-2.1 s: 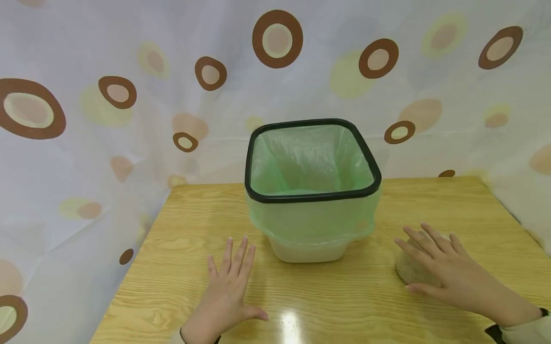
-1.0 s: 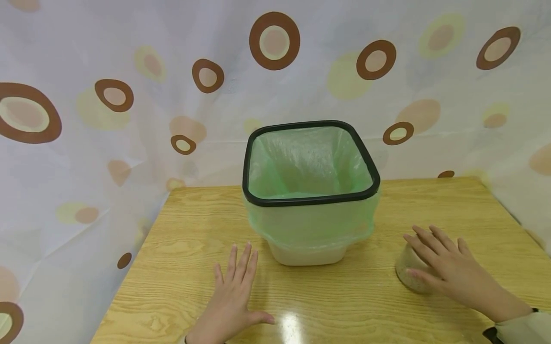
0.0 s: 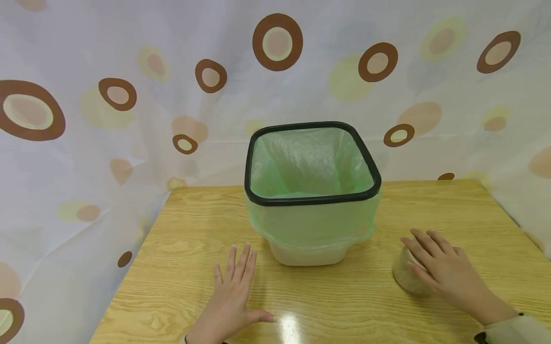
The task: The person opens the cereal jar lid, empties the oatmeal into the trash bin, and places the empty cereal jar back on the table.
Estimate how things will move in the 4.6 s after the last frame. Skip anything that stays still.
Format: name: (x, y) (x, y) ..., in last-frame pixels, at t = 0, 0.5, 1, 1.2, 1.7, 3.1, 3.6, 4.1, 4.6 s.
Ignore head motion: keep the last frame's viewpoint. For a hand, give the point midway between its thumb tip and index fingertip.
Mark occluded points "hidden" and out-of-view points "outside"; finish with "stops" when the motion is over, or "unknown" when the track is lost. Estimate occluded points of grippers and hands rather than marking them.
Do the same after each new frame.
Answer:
clear plastic oatmeal jar: (412, 272) (400, 278) (385, 282) (379, 284) (371, 285) (343, 289) (331, 292) (321, 294) (313, 295)
round beige jar lid: (426, 259) (412, 264) (395, 270) (389, 271) (381, 272) (349, 277) (338, 280) (326, 281) (317, 283)
right hand: (402, 245) (389, 252) (374, 261) (369, 263) (361, 264) (331, 271) (321, 274) (310, 277) (300, 278)

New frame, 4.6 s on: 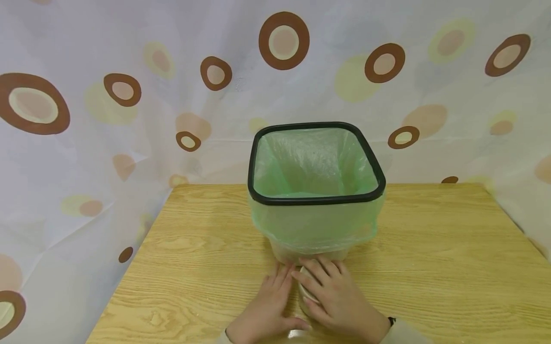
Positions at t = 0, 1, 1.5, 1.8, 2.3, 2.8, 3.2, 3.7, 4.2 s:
clear plastic oatmeal jar: (313, 296) (304, 297) (302, 298) (301, 298) (302, 298) (301, 296) (301, 296) (301, 297) hidden
round beige jar lid: (319, 284) (308, 283) stops
left hand: (307, 288) (312, 278) (308, 278) (310, 279) (313, 282) (311, 276) (312, 278) (314, 281) unknown
right hand: (301, 279) (295, 271) (287, 272) (288, 274) (286, 280) (288, 273) stops

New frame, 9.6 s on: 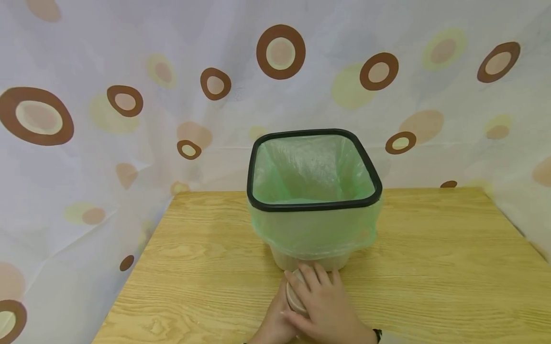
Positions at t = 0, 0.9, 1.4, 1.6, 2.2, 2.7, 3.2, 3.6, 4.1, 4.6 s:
round beige jar lid: (307, 290) (308, 292) (307, 291) (308, 290) (308, 292) (309, 293) (309, 291) (316, 291) (338, 290) (355, 290)
right hand: (286, 287) (289, 293) (288, 289) (290, 283) (291, 286) (292, 293) (295, 295) (301, 292) (321, 288) (337, 287)

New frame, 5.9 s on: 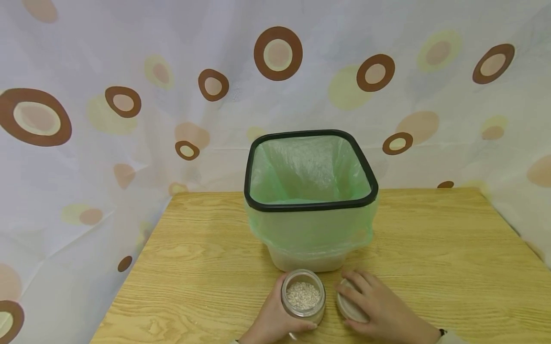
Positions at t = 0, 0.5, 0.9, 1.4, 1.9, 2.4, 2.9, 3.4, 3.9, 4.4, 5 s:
clear plastic oatmeal jar: (304, 297) (303, 297) (304, 297) (304, 297) (304, 296) (292, 297) (274, 295) (261, 286) (251, 276) (236, 262) (221, 233)
round beige jar lid: (355, 300) (353, 305) (352, 307) (352, 311) stops
left hand: (311, 290) (311, 290) (312, 290) (312, 289) (313, 289) (304, 288) (284, 284) (273, 274) (263, 265) (249, 252) (235, 224)
right hand: (341, 298) (339, 303) (339, 307) (339, 310) (339, 311) (347, 280) (364, 248) (369, 235) (378, 225) (378, 192) (360, 162)

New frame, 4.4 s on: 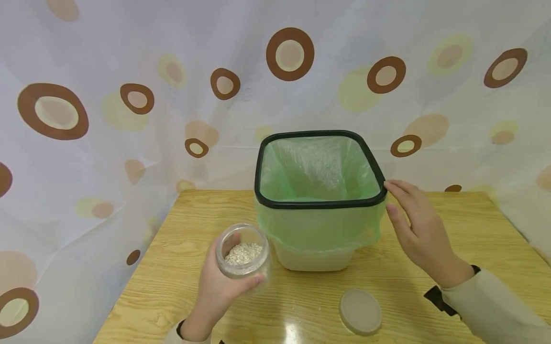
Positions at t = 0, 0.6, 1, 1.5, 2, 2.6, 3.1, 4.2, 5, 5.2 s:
clear plastic oatmeal jar: (244, 258) (231, 229) (226, 211) (227, 170) (237, 155) (249, 149) (258, 149) stops
left hand: (257, 248) (244, 220) (240, 201) (243, 167) (252, 152) (262, 145) (270, 146) (273, 145) (277, 142) (277, 142)
right hand: (388, 192) (368, 163) (368, 154) stops

